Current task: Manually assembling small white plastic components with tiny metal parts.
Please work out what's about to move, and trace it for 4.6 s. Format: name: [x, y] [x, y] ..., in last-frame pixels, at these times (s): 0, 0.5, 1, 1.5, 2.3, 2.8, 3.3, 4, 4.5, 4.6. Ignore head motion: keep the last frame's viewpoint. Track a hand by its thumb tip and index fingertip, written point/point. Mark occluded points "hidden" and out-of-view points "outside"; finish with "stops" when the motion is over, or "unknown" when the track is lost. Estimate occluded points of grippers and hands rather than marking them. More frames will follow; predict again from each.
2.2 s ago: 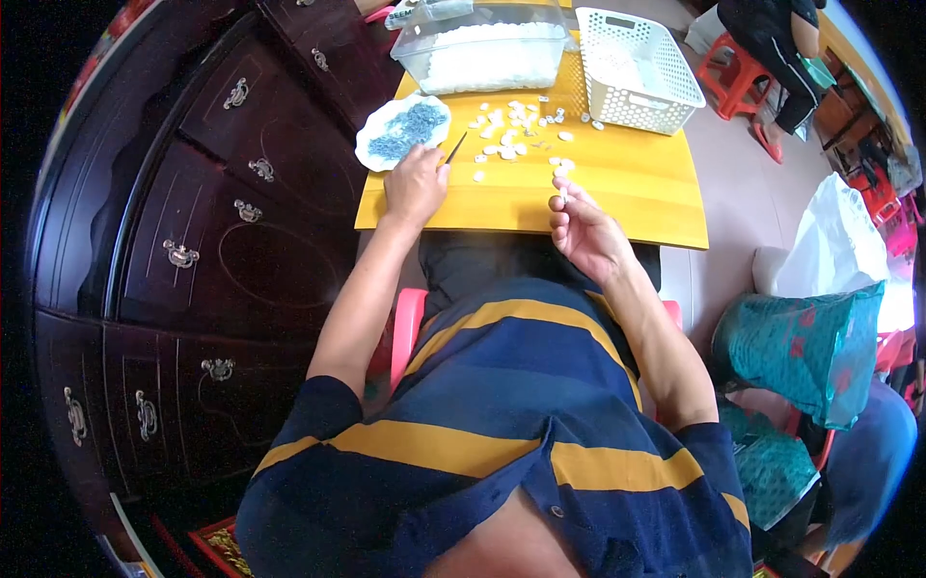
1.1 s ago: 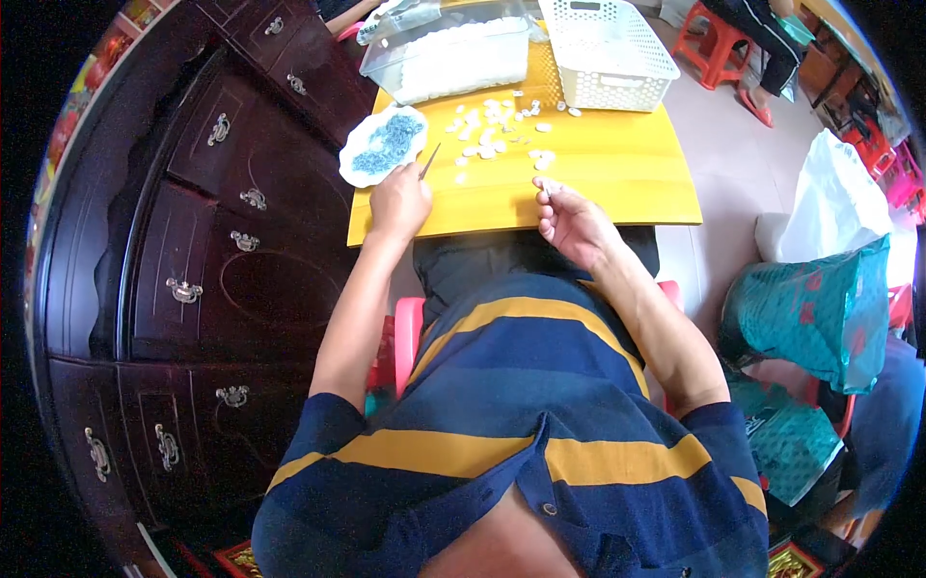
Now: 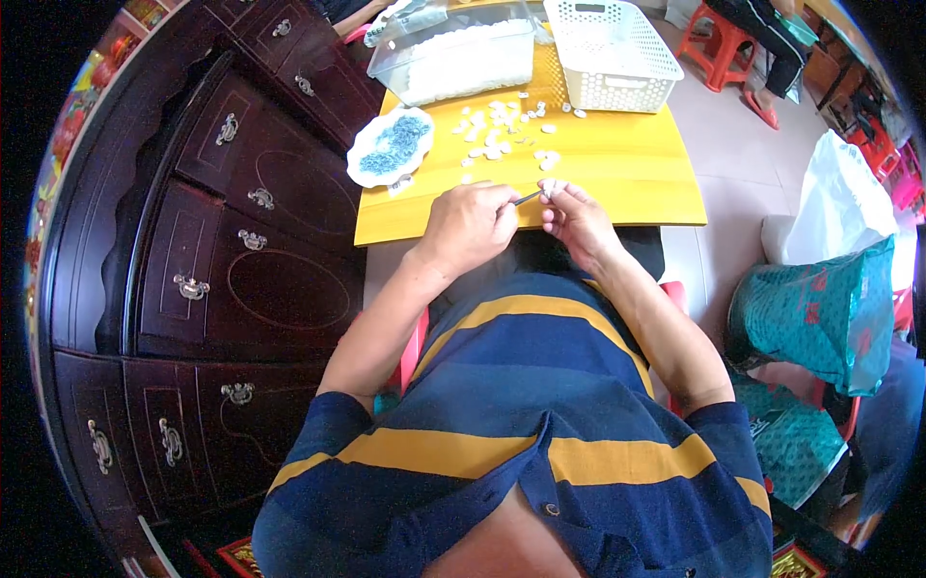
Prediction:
left hand: [507, 205]/[511, 202] [518, 206]/[521, 200] [516, 200]/[517, 199] [522, 199]/[523, 199] [523, 194]/[524, 199] [523, 194]/[526, 199] stops

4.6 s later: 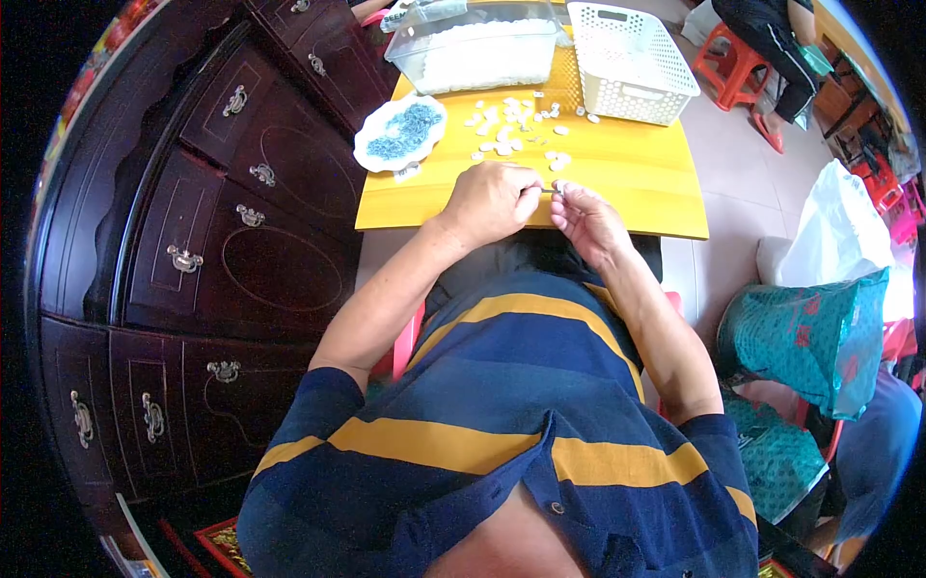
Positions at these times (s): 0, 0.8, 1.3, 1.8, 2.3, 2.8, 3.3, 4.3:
dark metal tweezers: [547, 191] [501, 161] [452, 163] [446, 175] stops
white oval plastic shell: [560, 186] [564, 184] [567, 180] [558, 187] [559, 186] [570, 179] stops
tiny metal spring: [558, 189] [564, 187] [567, 183] [558, 188] [559, 208] hidden hidden [519, 213]
left hand: [535, 188]/[536, 190] [487, 176]/[493, 167] [463, 188]/[456, 171] [553, 199]/[551, 187] [552, 194]/[549, 192] [534, 196]/[532, 198] [532, 199]/[531, 199] [516, 217]/[514, 214]
right hand: [568, 187]/[558, 186] [574, 184]/[562, 183] [578, 181]/[565, 179] [575, 183]/[562, 179] [571, 186]/[557, 181] [581, 182]/[569, 175] [591, 181]/[577, 171] [540, 209]/[533, 216]

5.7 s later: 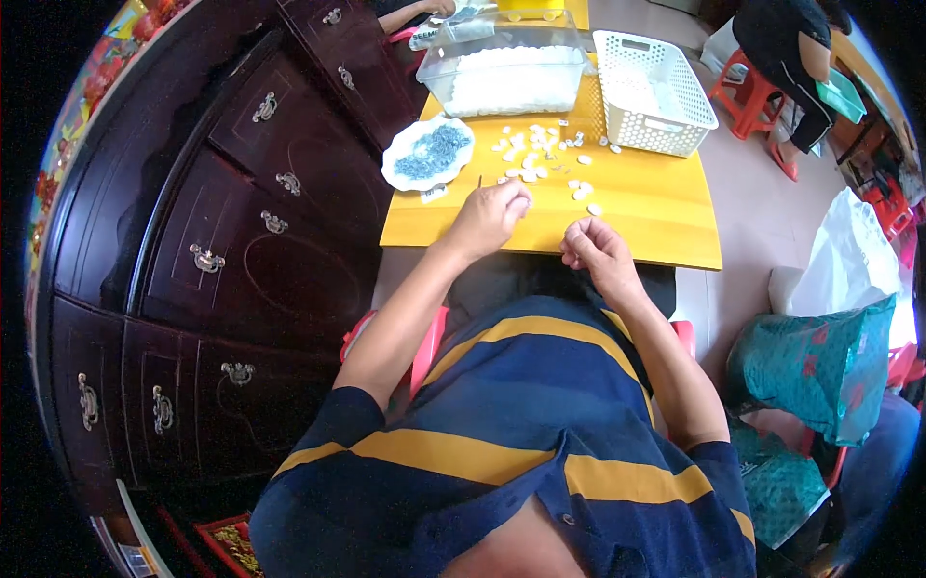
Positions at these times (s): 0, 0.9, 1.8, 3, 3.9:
small white plastic lever: hidden [552, 240] [552, 244] [511, 212] [539, 230]
left hand: [523, 203]/[525, 203] [544, 236]/[551, 232] [550, 238]/[555, 231] [510, 208]/[506, 196] [535, 225]/[536, 207]
right hand: [573, 231]/[569, 241] [567, 236]/[561, 243] [561, 244]/[559, 247] [534, 229]/[538, 224] [551, 231]/[548, 237]

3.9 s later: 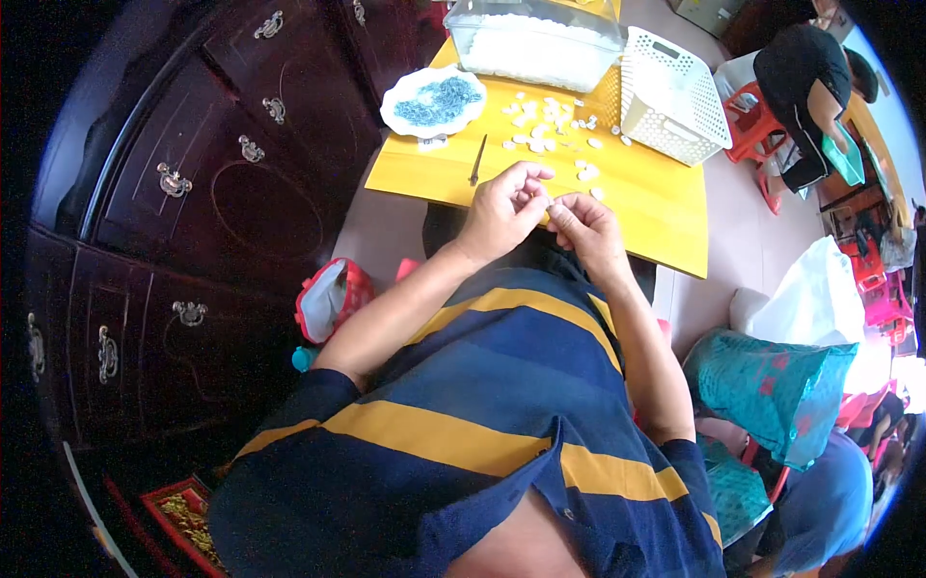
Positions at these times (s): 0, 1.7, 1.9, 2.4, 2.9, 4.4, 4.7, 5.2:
white oval plastic shell: [596, 192] [596, 192] [596, 192] [596, 192] [595, 193] [579, 195] [574, 199] [571, 204]
left hand: [541, 196]/[546, 178] [545, 214]/[543, 217] [545, 214]/[544, 216] [545, 216]/[544, 218] [542, 203]/[544, 209] [542, 197]/[542, 204] [543, 201]/[542, 209] [545, 204]/[545, 210]
right hand: [556, 206]/[550, 211] [559, 221]/[560, 218] [558, 222]/[561, 218] [554, 224]/[559, 218] [598, 199]/[595, 194] [585, 203]/[582, 196] [583, 205]/[580, 196] [582, 206]/[573, 198]

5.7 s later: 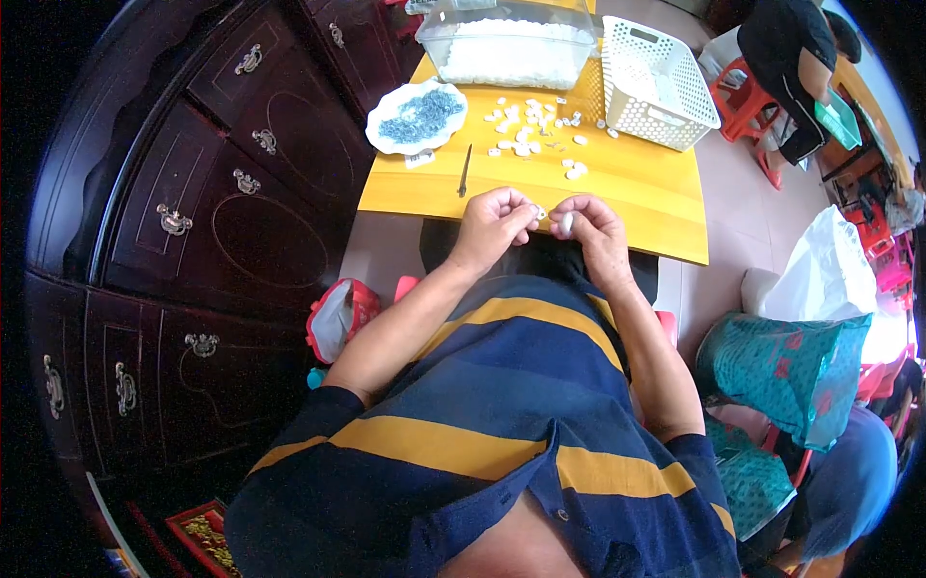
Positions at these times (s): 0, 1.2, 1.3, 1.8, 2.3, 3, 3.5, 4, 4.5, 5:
white oval plastic shell: [567, 223] [600, 312] [602, 292] [603, 276] [599, 266] [596, 264] [591, 264] stops
small white plastic lever: [538, 212] [599, 263] [594, 258] [577, 253] [578, 255] [576, 254] [574, 251] [577, 257] stops
tiny metal spring: [543, 212] [606, 262] [601, 257] [583, 249] [584, 253] [583, 252] [581, 249] [583, 255] [581, 262] hidden
left hand: [532, 206]/[532, 214] [595, 258]/[593, 264] [588, 254]/[586, 261] [573, 246]/[571, 254] [574, 251]/[573, 255] [573, 248]/[572, 254] [571, 247]/[569, 252] [573, 252]/[571, 256] stops
right hand: [567, 212]/[562, 208] [604, 272]/[592, 271] [608, 276]/[595, 276] [604, 273]/[597, 260] [607, 262]/[600, 258] [605, 260]/[600, 258] [597, 264]/[592, 262] [597, 263]/[593, 253] stops

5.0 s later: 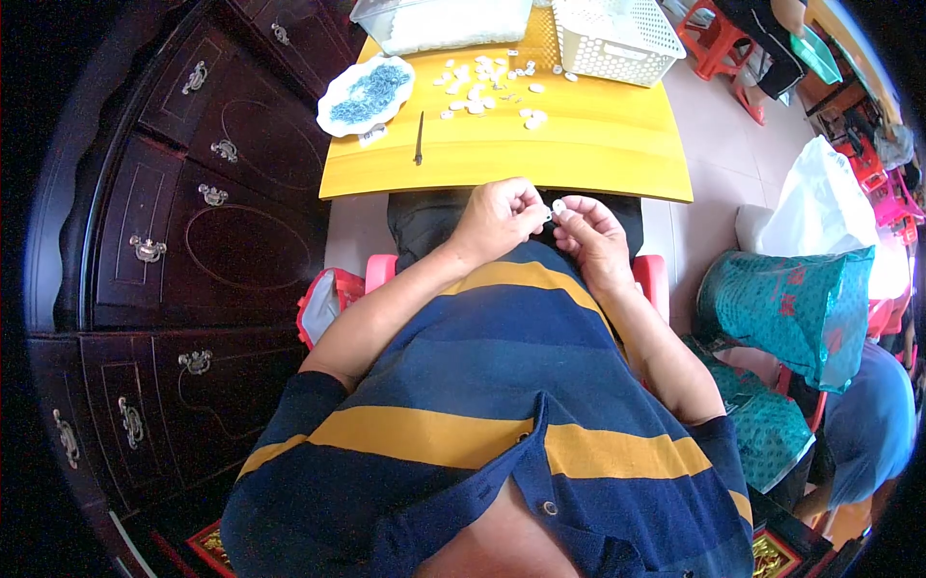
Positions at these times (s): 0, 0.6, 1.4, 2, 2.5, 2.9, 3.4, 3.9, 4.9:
white oval plastic shell: [558, 208] [555, 209] [553, 208] [554, 207] [551, 213] [552, 219] [551, 221] [546, 225] [541, 232]
small white plastic lever: [548, 215] [550, 218] [548, 214] [550, 213] [546, 224] [551, 231] [551, 231] [546, 237] [544, 241]
left hand: [542, 209]/[538, 215] [548, 210]/[549, 213] [547, 213]/[540, 220] [550, 211]/[542, 220] [550, 220]/[556, 207] [551, 235]/[559, 215] [555, 230]/[558, 211] [547, 238]/[553, 223] [544, 242]/[547, 229]
right hand: [567, 212]/[565, 204] [566, 215]/[562, 205] [562, 212]/[557, 208] [564, 211]/[561, 208] [562, 217]/[559, 212] [565, 222]/[571, 214] [562, 223]/[570, 217] [560, 226]/[568, 222] [554, 232]/[565, 227]

